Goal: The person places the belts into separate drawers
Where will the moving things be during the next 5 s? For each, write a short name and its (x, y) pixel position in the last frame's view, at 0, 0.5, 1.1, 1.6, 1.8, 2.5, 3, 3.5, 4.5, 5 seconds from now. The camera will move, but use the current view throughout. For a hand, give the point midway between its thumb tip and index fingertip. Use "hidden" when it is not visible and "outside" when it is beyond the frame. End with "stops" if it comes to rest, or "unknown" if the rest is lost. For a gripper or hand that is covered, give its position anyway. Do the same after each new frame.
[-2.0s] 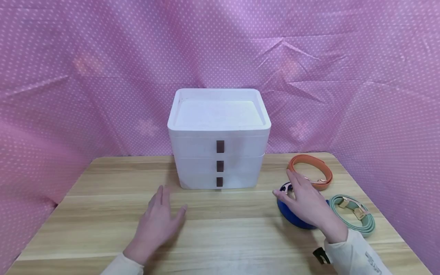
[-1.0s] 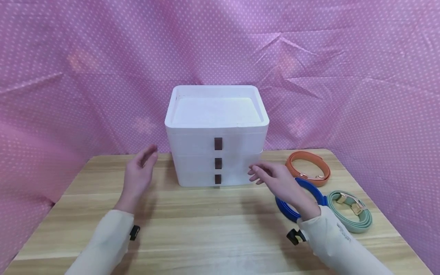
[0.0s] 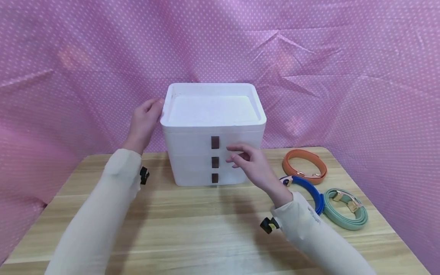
left hand: (158, 99) (168, 93) (166, 97) (167, 98) (167, 99) stops
right hand: (226, 151) (219, 149) (215, 147) (211, 147) (207, 146) (207, 147) (208, 148) (209, 149) (209, 152) (209, 153)

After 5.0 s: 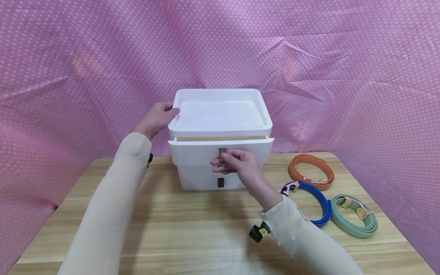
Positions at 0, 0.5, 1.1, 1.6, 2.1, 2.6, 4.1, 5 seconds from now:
white top drawer with brown pull tab: (219, 150) (220, 151) (221, 153) (220, 153) (221, 154) (220, 155) (221, 157) (221, 159)
right hand: (216, 156) (216, 157) (217, 161) (217, 162) (217, 163) (217, 165) (218, 170) (218, 174)

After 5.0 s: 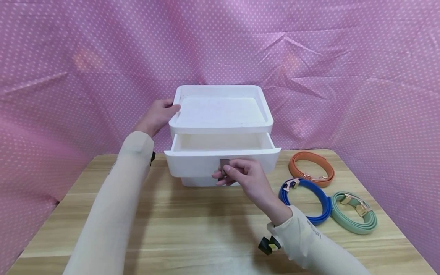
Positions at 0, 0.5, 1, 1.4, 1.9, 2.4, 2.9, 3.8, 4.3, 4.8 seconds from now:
right hand: (218, 169) (218, 170) (218, 173) (218, 174) (217, 175) (218, 176) (219, 177) (219, 180) (218, 182) (218, 184)

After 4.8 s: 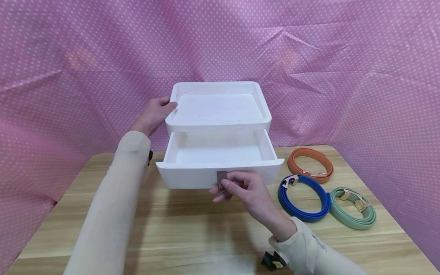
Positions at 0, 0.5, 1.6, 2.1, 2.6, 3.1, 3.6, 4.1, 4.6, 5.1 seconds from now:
coiled blue belt: (304, 198) (304, 198) (304, 198) (304, 198) (304, 198) (304, 198) (304, 198) (297, 190) (298, 184) (306, 165)
right hand: (216, 184) (215, 186) (216, 190) (217, 193) (220, 193) (259, 205) (287, 202) (287, 210) (295, 201) (310, 182)

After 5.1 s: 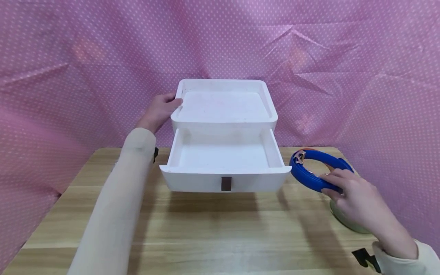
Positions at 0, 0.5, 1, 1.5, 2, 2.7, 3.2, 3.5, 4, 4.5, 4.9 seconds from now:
coiled blue belt: (320, 170) (321, 150) (309, 137) (295, 133) (269, 133) (241, 140) (234, 150) (233, 153) (233, 147) stops
right hand: (316, 184) (327, 167) (320, 157) (305, 156) (278, 156) (249, 160) (240, 161) (237, 162) (235, 154) (235, 155) (235, 160)

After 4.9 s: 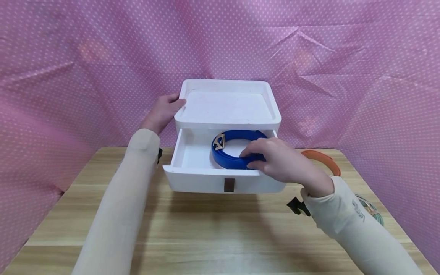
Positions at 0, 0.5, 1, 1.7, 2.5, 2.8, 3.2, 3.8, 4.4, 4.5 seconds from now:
right hand: (241, 162) (240, 166) (242, 165) (241, 157) (238, 200) (235, 196) (231, 195) (220, 192) (220, 183) (221, 182)

